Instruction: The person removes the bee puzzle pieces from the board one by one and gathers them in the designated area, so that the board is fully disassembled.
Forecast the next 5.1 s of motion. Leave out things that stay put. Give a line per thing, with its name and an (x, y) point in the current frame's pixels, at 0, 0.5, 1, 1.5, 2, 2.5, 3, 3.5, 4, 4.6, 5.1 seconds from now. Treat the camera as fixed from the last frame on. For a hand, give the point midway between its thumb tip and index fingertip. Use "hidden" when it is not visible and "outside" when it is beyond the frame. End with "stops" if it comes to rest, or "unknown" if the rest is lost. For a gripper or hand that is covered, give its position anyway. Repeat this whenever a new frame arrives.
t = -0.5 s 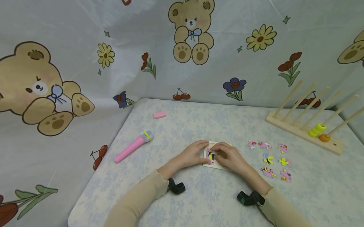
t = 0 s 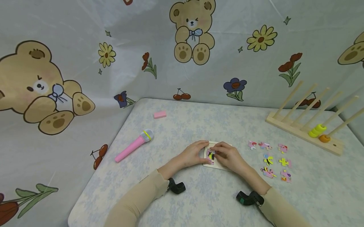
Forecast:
puzzle piece with white wing and black stripe: (211, 154) (212, 153) (213, 149) (239, 146) (254, 157) stops
right hand: (215, 153) (216, 152) (219, 149) (245, 145) (260, 156) (260, 156) (233, 154) (216, 161) (215, 161) (214, 162) (222, 162)

